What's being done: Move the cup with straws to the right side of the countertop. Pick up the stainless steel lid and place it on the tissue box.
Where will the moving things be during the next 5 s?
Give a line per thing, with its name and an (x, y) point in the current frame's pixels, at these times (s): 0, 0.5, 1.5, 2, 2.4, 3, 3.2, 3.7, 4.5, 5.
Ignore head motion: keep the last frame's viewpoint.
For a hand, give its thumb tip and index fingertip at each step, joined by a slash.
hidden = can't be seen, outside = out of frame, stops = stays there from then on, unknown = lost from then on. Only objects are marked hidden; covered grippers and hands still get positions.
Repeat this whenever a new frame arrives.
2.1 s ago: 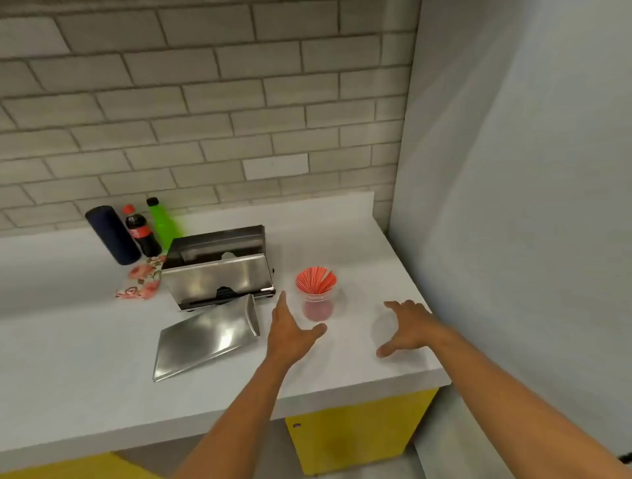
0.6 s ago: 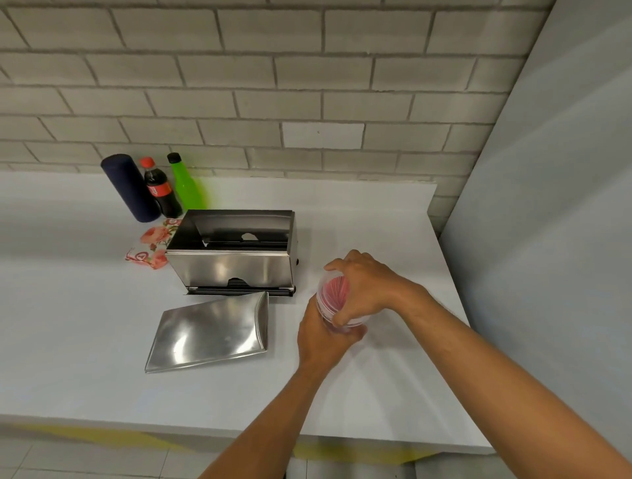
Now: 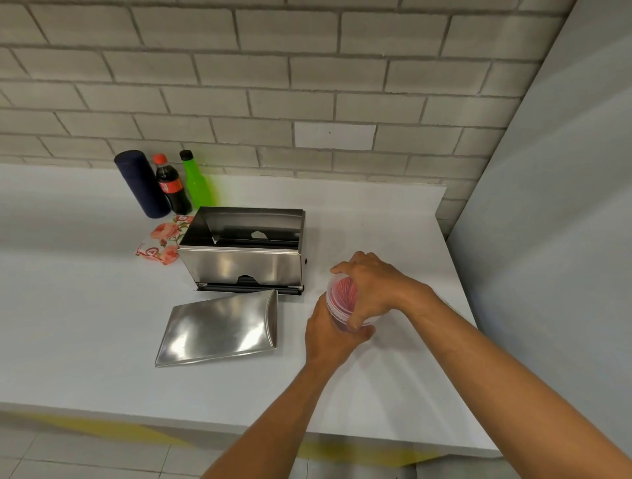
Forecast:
left hand: (380, 330)/(342, 292) (378, 328)/(340, 292) (379, 329)/(340, 291) (380, 329)/(340, 292) (379, 328)/(337, 291) (380, 329)/(336, 290) (379, 329)/(338, 291) (379, 330)/(339, 290) (216, 347)/(188, 323) (183, 322)/(159, 322)
right hand: (353, 330)/(333, 269) (343, 329)/(337, 266) (361, 338)/(332, 266) (348, 329)/(338, 268) (373, 332)/(331, 275) (371, 338)/(335, 270) (371, 334)/(328, 278) (363, 333)/(328, 278) (262, 341)/(270, 282) (249, 337)/(282, 302)

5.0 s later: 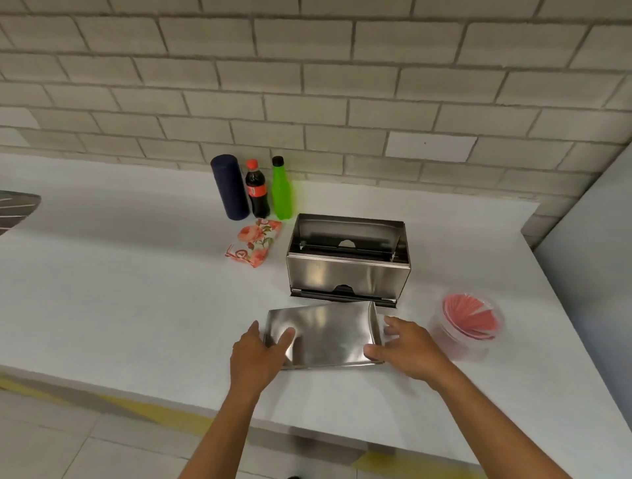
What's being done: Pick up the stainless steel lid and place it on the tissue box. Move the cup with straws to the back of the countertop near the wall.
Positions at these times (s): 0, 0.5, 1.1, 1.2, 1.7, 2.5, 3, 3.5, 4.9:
stainless steel lid: (324, 335) (320, 336) (319, 319) (321, 307) (341, 245) (344, 234) (348, 234) (347, 234) (353, 238)
left hand: (291, 328)/(259, 325) (283, 322)/(270, 329) (266, 350)/(263, 299) (269, 353)/(265, 287) (308, 292)/(291, 229) (314, 264)/(300, 230) (317, 262)/(304, 229) (319, 260)/(306, 230) (451, 325)/(430, 296)
right hand: (362, 350)/(383, 315) (370, 351)/(366, 346) (373, 377)/(377, 331) (375, 364)/(381, 322) (385, 293)/(401, 265) (384, 274)/(398, 252) (390, 274)/(401, 254) (390, 273)/(402, 256) (479, 347)/(507, 312)

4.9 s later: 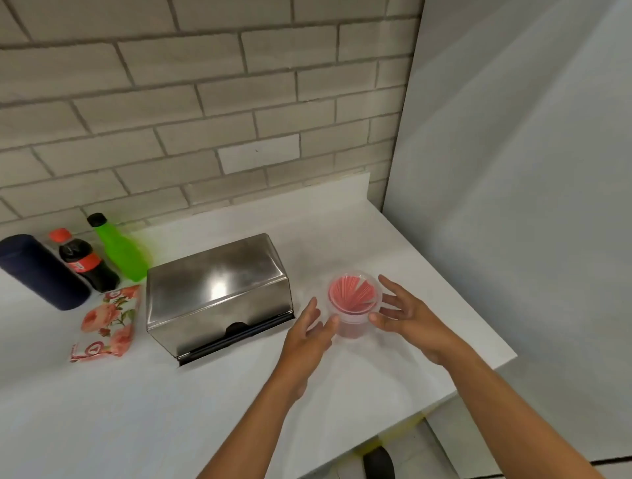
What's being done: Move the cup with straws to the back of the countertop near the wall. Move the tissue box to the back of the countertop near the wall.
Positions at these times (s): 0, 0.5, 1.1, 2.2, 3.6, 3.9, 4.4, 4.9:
clear plastic cup with red straws: (353, 305) (362, 275) (362, 235) (342, 202) stops
clear round plastic lid: (354, 293) (359, 268) (360, 226) (341, 193) stops
stainless steel lid: (215, 281) (215, 281) (215, 281) (215, 281) (215, 281) (215, 275) (218, 275) (229, 256)
stainless steel tissue box: (223, 306) (223, 306) (223, 306) (223, 306) (223, 306) (227, 304) (230, 303) (240, 283)
left hand: (339, 315)/(316, 294) (351, 279)/(350, 269) (353, 235)/(350, 230) (335, 196)/(333, 196) (232, 286)/(178, 243) (218, 338)/(162, 275) (200, 340)/(171, 276) (209, 321)/(185, 257)
right hand: (368, 321)/(377, 277) (374, 284)/(366, 251) (373, 238)/(365, 215) (350, 202)/(346, 186) (278, 293)/(263, 217) (252, 317)/(248, 240) (259, 318)/(247, 247) (267, 294)/(257, 228)

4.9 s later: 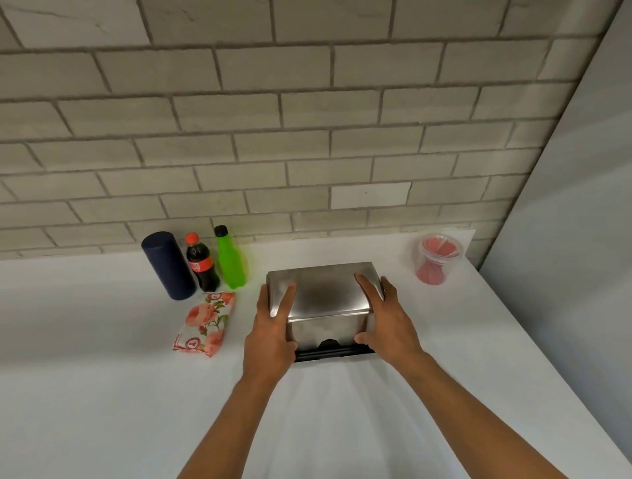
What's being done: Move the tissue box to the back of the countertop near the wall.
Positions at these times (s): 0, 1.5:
stainless steel lid: (325, 290) (336, 245)
stainless steel tissue box: (327, 318) (338, 268)
left hand: (295, 350)/(290, 284) (311, 290)/(313, 242)
right hand: (355, 339)/(360, 271) (364, 286)/(366, 229)

